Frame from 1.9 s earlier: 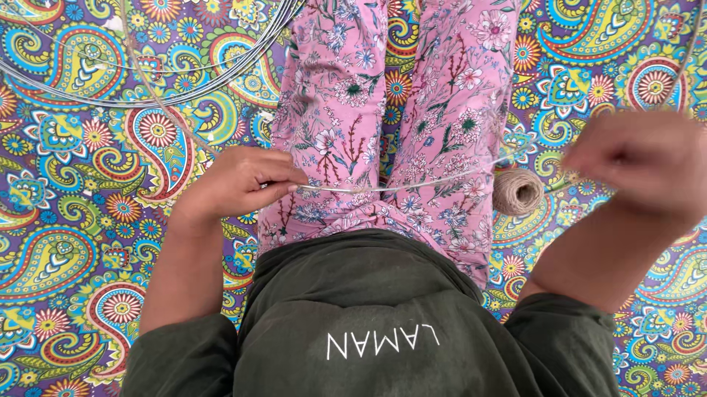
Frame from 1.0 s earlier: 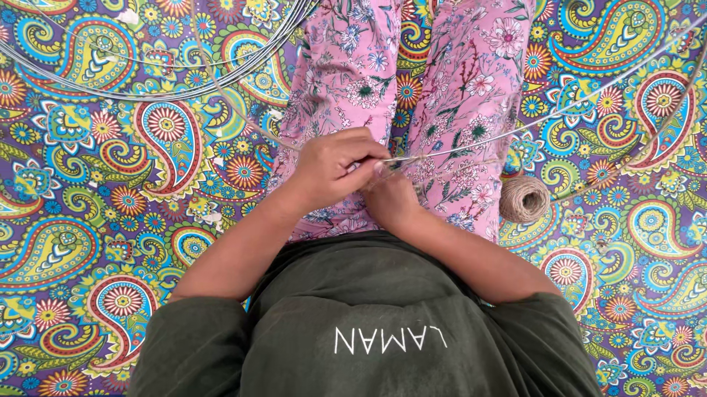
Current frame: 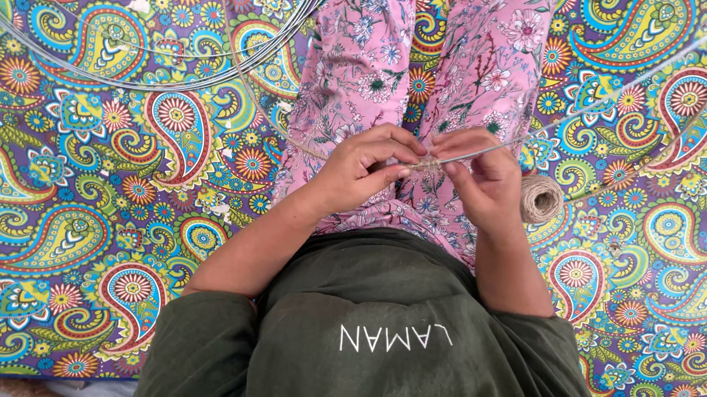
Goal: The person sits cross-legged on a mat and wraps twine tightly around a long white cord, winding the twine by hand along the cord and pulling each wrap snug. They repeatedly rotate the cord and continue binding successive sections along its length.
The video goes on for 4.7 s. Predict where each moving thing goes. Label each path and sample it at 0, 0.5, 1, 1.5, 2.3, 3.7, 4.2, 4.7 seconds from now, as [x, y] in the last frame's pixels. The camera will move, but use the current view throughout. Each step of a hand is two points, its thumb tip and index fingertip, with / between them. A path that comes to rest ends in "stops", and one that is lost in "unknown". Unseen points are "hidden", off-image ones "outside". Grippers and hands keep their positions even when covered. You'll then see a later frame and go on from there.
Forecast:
long white cord partly wrapped in twine: [420, 165] [414, 170] [404, 166] [424, 175] [397, 183] [330, 186] stops
strand of brown jute twine: [433, 161] [446, 170] [455, 156] [469, 163] [441, 147] [438, 130] [460, 122] [525, 107]
left hand: [406, 173]/[415, 165] [402, 178]/[405, 167] [404, 167]/[406, 141] [424, 188]/[427, 174] [387, 188]/[387, 181] [322, 188]/[317, 187] stops
right hand: [442, 166]/[440, 158] [434, 171]/[440, 165] [415, 169]/[419, 164] [431, 177]/[416, 172] [640, 104]/[616, 139] [504, 106]/[505, 106] [522, 94]/[525, 94] [556, 89]/[562, 86]

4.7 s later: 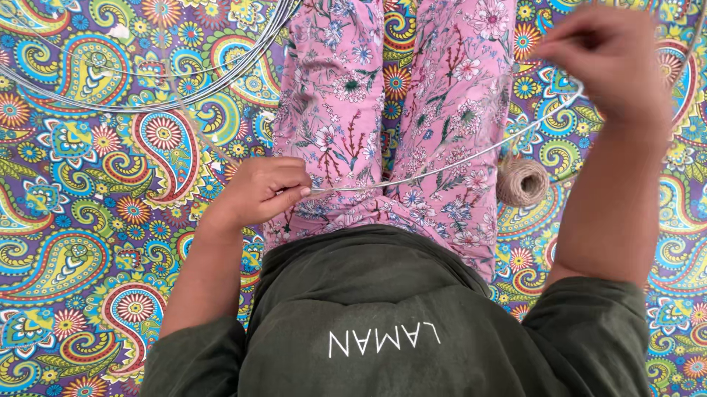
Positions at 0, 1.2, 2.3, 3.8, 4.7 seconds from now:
long white cord partly wrapped in twine: [316, 191] [371, 181] [414, 188] [409, 181] [400, 175]
strand of brown jute twine: [503, 94] [404, 168] [412, 157] [424, 152] [442, 143]
left hand: [306, 190]/[303, 190] [368, 189]/[354, 182] [409, 196]/[412, 190] [399, 188]/[395, 177] [399, 184]/[374, 184]
right hand: [530, 74]/[536, 70] [390, 154]/[391, 147] [408, 141]/[394, 108] [422, 182]/[424, 178] [451, 161]/[452, 166]

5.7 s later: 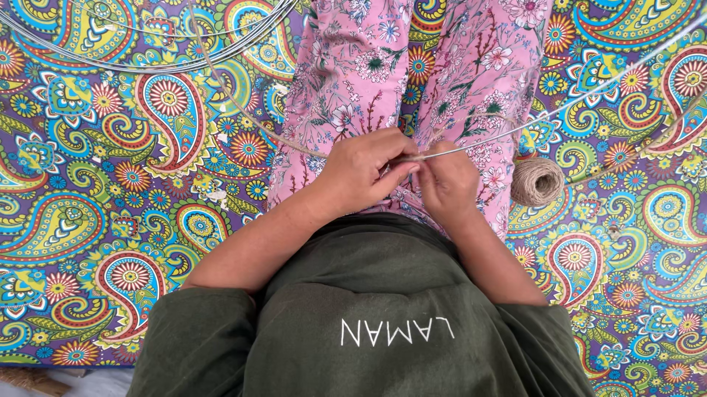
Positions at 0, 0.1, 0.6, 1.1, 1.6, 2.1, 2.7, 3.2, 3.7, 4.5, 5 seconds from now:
long white cord partly wrapped in twine: [418, 158] [418, 159] [420, 165] [417, 170] [408, 151] [396, 133] [407, 140] [406, 140] [413, 160] [412, 177] [419, 154]
strand of brown jute twine: [453, 124] [453, 124] [465, 125] [463, 118] [454, 115] [404, 181] [463, 153] [460, 152] [406, 133] [406, 153] [464, 135]
left hand: [415, 169]/[412, 155] [415, 173]/[413, 158] [415, 170]/[406, 166] [413, 178]/[407, 171] [402, 159]/[398, 149] [388, 140]/[385, 141] [400, 144]/[398, 144] [399, 145]/[399, 147] [406, 170]/[401, 167] [405, 184]/[402, 179] [411, 163]/[407, 161]
right hand: [420, 160]/[424, 163] [433, 156]/[431, 156] [436, 167]/[435, 147] [424, 170]/[427, 168] [396, 159]/[394, 160] [458, 213]/[432, 217] [384, 172]/[388, 166] [400, 165]/[393, 166] [566, 107]/[528, 103] [577, 92]/[551, 115] [413, 189]/[405, 154]

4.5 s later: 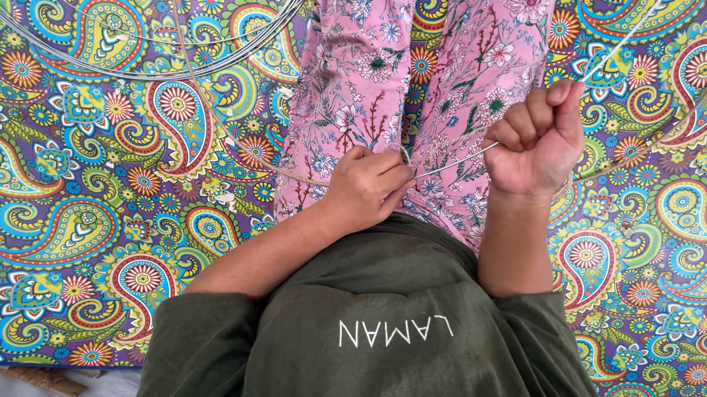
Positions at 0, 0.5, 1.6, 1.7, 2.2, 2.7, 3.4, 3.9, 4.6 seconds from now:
long white cord partly wrapped in twine: [418, 176] [423, 153] [402, 157] [402, 156] [412, 161] [405, 168] [342, 187] [317, 183] [317, 176]
strand of brown jute twine: [411, 152] [469, 133] [456, 139] [457, 139] [436, 157] [435, 157] [465, 138] [442, 156] [426, 161]
left hand: [410, 183]/[407, 178] [416, 162]/[412, 160] [394, 134]/[399, 139] [393, 134]/[394, 140] [402, 168]/[409, 152] [392, 178]/[401, 168] [335, 192]/[327, 190] [307, 190]/[301, 187] [309, 179]/[296, 178]
right hand: [583, 87]/[556, 111] [419, 189]/[410, 154] [407, 164]/[409, 169] [409, 167]/[411, 172] [424, 167]/[421, 169] [438, 161]/[449, 163] [549, 99]/[545, 106] [467, 145]/[465, 149] [444, 168]/[443, 168]

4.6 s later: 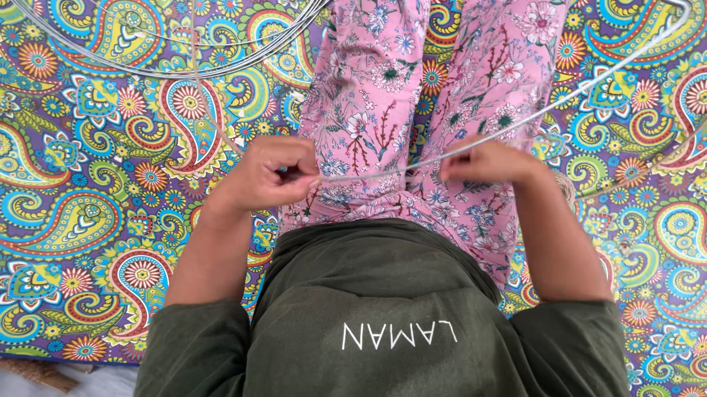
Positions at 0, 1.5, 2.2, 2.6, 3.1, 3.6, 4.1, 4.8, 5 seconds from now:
long white cord partly wrapped in twine: [325, 180] [340, 176] [364, 193] [414, 196] [427, 185] [420, 188] [416, 187] stops
strand of brown jute twine: [431, 171] [421, 187] [408, 178] [428, 183] [450, 161] [473, 175] [476, 174] [469, 174] [461, 170]
left hand: [317, 182]/[304, 181] [332, 180]/[319, 178] [358, 201]/[337, 191] [407, 201]/[406, 191] [421, 192]/[414, 186] [413, 195]/[407, 189] [408, 194]/[402, 189] stops
right hand: [448, 179]/[447, 179] [438, 198]/[435, 197] [413, 170]/[415, 165] [395, 162]/[404, 156] [423, 147]/[427, 142] [521, 204]/[506, 157] [495, 174]/[488, 177] [481, 173]/[485, 159] [472, 179]/[467, 167]

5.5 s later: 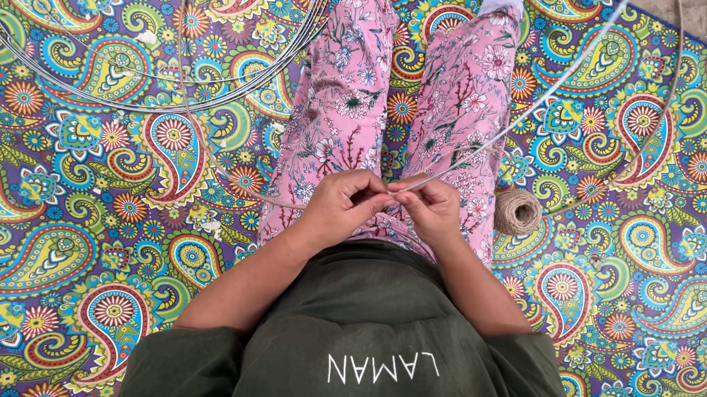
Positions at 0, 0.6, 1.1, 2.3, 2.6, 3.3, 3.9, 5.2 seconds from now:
long white cord partly wrapped in twine: [393, 193] [385, 181] [391, 201] [402, 214] [402, 214] [396, 214] [430, 213] [373, 213]
strand of brown jute twine: [453, 154] [412, 197] [425, 184] [445, 174] [445, 174] [442, 184] [440, 177] [437, 224]
left hand: [389, 200]/[383, 200] [377, 189]/[378, 189] [384, 211]/[392, 182] [398, 220]/[389, 219] [397, 221]/[381, 222] [388, 221]/[375, 221] [429, 223]/[418, 215] [362, 217]/[363, 212]
right hand: [404, 194]/[400, 188] [426, 216]/[426, 215] [410, 199]/[411, 206] [461, 197]/[450, 222] [453, 197]/[442, 225] [447, 201]/[428, 224] [447, 211]/[419, 226] [482, 241]/[485, 206]

